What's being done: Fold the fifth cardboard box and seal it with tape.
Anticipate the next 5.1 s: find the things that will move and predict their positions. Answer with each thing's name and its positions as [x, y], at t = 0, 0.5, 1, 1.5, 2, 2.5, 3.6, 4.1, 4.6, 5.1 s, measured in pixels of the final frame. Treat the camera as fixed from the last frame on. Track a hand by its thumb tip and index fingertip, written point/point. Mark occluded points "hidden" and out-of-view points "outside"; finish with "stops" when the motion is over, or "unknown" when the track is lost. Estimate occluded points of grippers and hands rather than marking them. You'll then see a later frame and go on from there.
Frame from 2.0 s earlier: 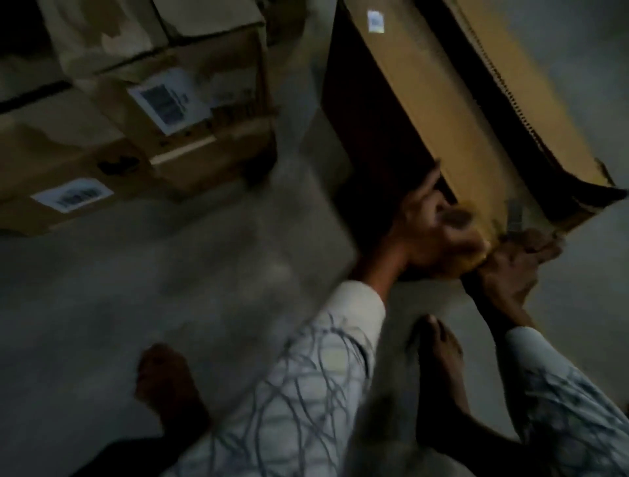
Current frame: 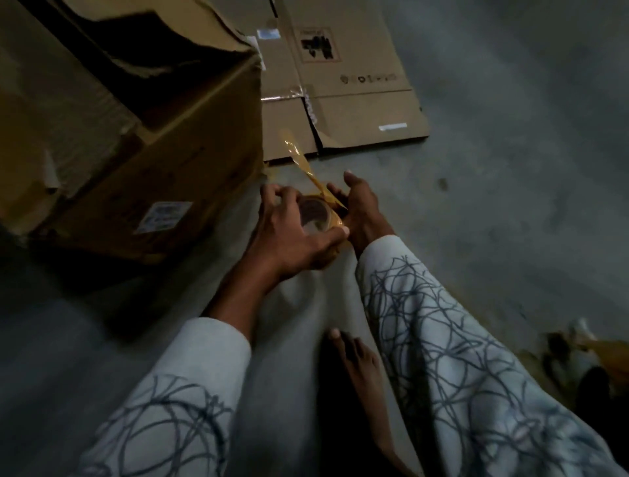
brown packing tape roll: [317, 218] [308, 208] [272, 195] [323, 268] hidden hidden hidden hidden hidden hidden
brown cardboard box with white strip label: [329, 79] [324, 77] [320, 75] [459, 146] hidden hidden hidden hidden hidden hidden
left hand: [351, 231]/[306, 200] [333, 200]/[300, 192] [297, 209]/[266, 172] [359, 263]/[323, 237] unknown

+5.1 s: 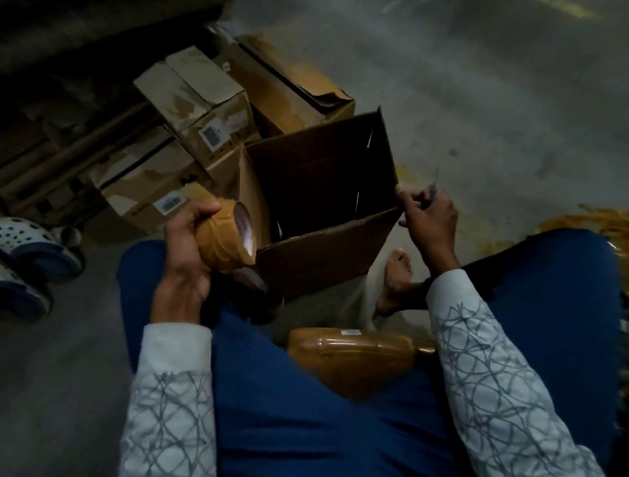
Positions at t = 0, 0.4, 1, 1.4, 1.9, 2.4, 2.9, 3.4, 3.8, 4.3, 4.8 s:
brown packing tape roll: [227, 235] [259, 256] [242, 254] [262, 251] [257, 247] [282, 260] [273, 254] [278, 255] [311, 280] [292, 266] [293, 261]
blue-handled cutter blade: [433, 187] [357, 215] [341, 180] [340, 192] [317, 111] [327, 179] [316, 192] [353, 220] [355, 196] [354, 120] [368, 120]
brown cardboard box with white strip label: [316, 202] [320, 203] [315, 209] [319, 203] [312, 202] [323, 206] [321, 207] [323, 212] [325, 219] [328, 211] [327, 213]
left hand: [217, 205]/[228, 202] [254, 233]/[266, 214] [235, 229]/[240, 221] [263, 228]/[257, 219] [249, 225]/[250, 225] [285, 240]/[280, 234] [273, 236]/[262, 229] [276, 242]/[286, 219] [316, 260]/[322, 255] [298, 250]/[293, 227] [294, 238]/[300, 242]
right hand: [397, 186]/[419, 203] [350, 249]/[359, 233] [334, 213]/[349, 193] [334, 220]/[350, 202] [319, 151]/[333, 108] [315, 187]/[329, 183] [314, 220]/[331, 198] [341, 240]/[356, 243] [336, 220]/[349, 210] [339, 151]/[357, 134] [352, 144]/[373, 138]

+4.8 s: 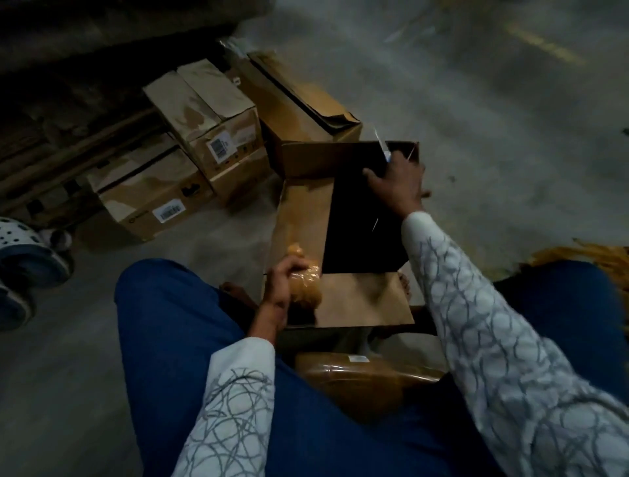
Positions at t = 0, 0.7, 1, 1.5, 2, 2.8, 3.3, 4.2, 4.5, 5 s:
brown packing tape roll: [304, 283] [308, 272] [285, 268] [291, 266] [250, 208] [277, 192] [282, 244] [302, 254] [307, 253] [333, 264]
blue-handled cutter blade: [383, 148] [351, 254] [355, 258] [350, 248] [343, 217] [335, 223] [338, 191] [346, 198] [363, 187] [373, 272]
brown cardboard box with white strip label: [339, 236] [332, 231] [334, 229] [332, 228] [328, 222] [329, 223] [333, 214] [331, 223] [333, 226] [333, 238]
left hand: [306, 260]/[311, 264] [304, 247]/[311, 251] [275, 245]/[289, 248] [295, 242]/[300, 247] [231, 190]/[262, 189] [262, 181]/[285, 197] [274, 219]/[283, 219] [296, 236]/[303, 236] [304, 235]/[307, 232] [308, 225]/[320, 225]
right hand: [366, 169]/[386, 164] [325, 292]/[344, 258] [336, 318]/[352, 268] [343, 301]/[346, 264] [342, 249]/[358, 227] [319, 253]/[346, 236] [319, 234]/[345, 206] [331, 221]/[348, 209] [346, 195]/[356, 208] [337, 292]/[357, 283]

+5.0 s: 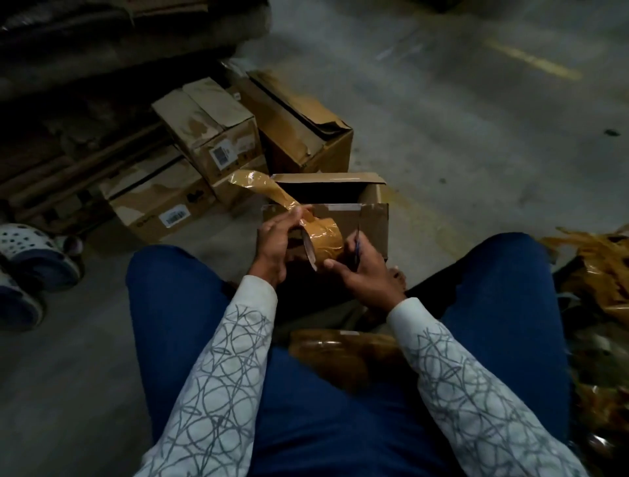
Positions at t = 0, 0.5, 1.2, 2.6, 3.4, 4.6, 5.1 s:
brown packing tape roll: [322, 242] [320, 292] [434, 245] [425, 208] [379, 214] [363, 191] [378, 178]
blue-handled cutter blade: [357, 246] [366, 287] [488, 264] [441, 226] [438, 194] [373, 169] [390, 147]
brown cardboard box with white strip label: [327, 226] [327, 226] [327, 226] [327, 226] [327, 226] [322, 211] [323, 216]
left hand: [299, 208]/[310, 210] [265, 204]/[277, 209] [217, 236]/[224, 235] [324, 256]/[323, 256] [280, 226]/[274, 242] [279, 188]/[281, 180] [274, 192]/[280, 196]
right hand: [325, 265]/[343, 256] [317, 317]/[353, 298] [438, 265]/[456, 267] [449, 206]/[443, 198] [394, 211]/[431, 207] [354, 204]/[374, 179] [363, 191]/[387, 166]

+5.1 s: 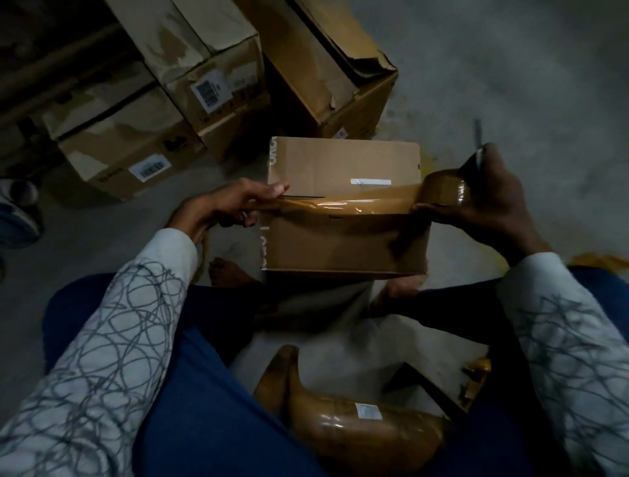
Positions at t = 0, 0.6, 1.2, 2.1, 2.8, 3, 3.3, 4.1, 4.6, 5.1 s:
brown packing tape roll: [444, 192] [427, 194] [416, 281] [368, 315] [382, 283] [356, 298] [385, 282] [401, 300] [380, 276] [429, 300]
blue-handled cutter blade: [479, 146] [460, 155] [473, 229] [449, 322] [380, 341] [392, 338] [384, 338] [387, 359] [437, 344] [478, 299]
left hand: [281, 186]/[290, 185] [257, 188]/[265, 179] [269, 232]/[290, 219] [345, 323]/[347, 318] [352, 335]/[360, 317] [352, 351]/[362, 310] [357, 356]/[369, 310] [368, 368]/[390, 333] [348, 349]/[362, 301] [380, 387]/[404, 333]
right hand: [418, 209]/[462, 172] [402, 205]/[444, 175] [395, 305]/[424, 236] [415, 332]/[416, 326] [398, 358]/[381, 335] [399, 351]/[387, 328] [394, 358]/[390, 337] [391, 382]/[384, 346] [431, 352]/[443, 363] [398, 329]/[445, 293]

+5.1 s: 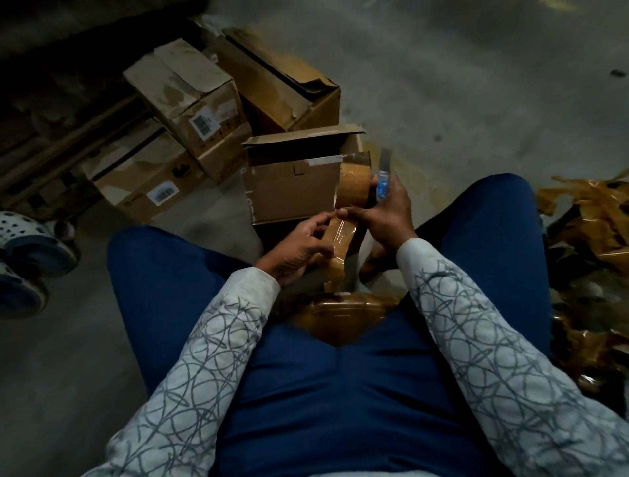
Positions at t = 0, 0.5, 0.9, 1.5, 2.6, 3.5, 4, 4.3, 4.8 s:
brown packing tape roll: [354, 187] [449, 151] [399, 171] [414, 169] [399, 179] [365, 183] [350, 191] [330, 206] [307, 154]
blue-handled cutter blade: [382, 177] [481, 155] [427, 170] [448, 164] [431, 173] [395, 177] [403, 161] [357, 177] [322, 130]
brown cardboard box with white strip label: [307, 187] [307, 187] [307, 187] [307, 187] [307, 187] [307, 187] [307, 187] [307, 187] [309, 172]
crumpled strip of brown tape: hidden [340, 253] [324, 252] [339, 261] [304, 266] [327, 269] stops
left hand: [334, 252]/[343, 213] [324, 274]/[320, 228] [319, 243]/[317, 232] [323, 245]/[322, 245] [299, 253]/[300, 253] [350, 204]/[346, 211] [323, 212]/[310, 209] [303, 208]/[296, 210] [286, 156]/[282, 163]
right hand: [339, 211]/[365, 182] [419, 159]/[455, 157] [379, 184]/[405, 169] [395, 182]/[420, 170] [381, 193]/[410, 175] [354, 190]/[370, 181] [356, 182]/[381, 162] [328, 214]/[339, 177] [301, 161]/[313, 140]

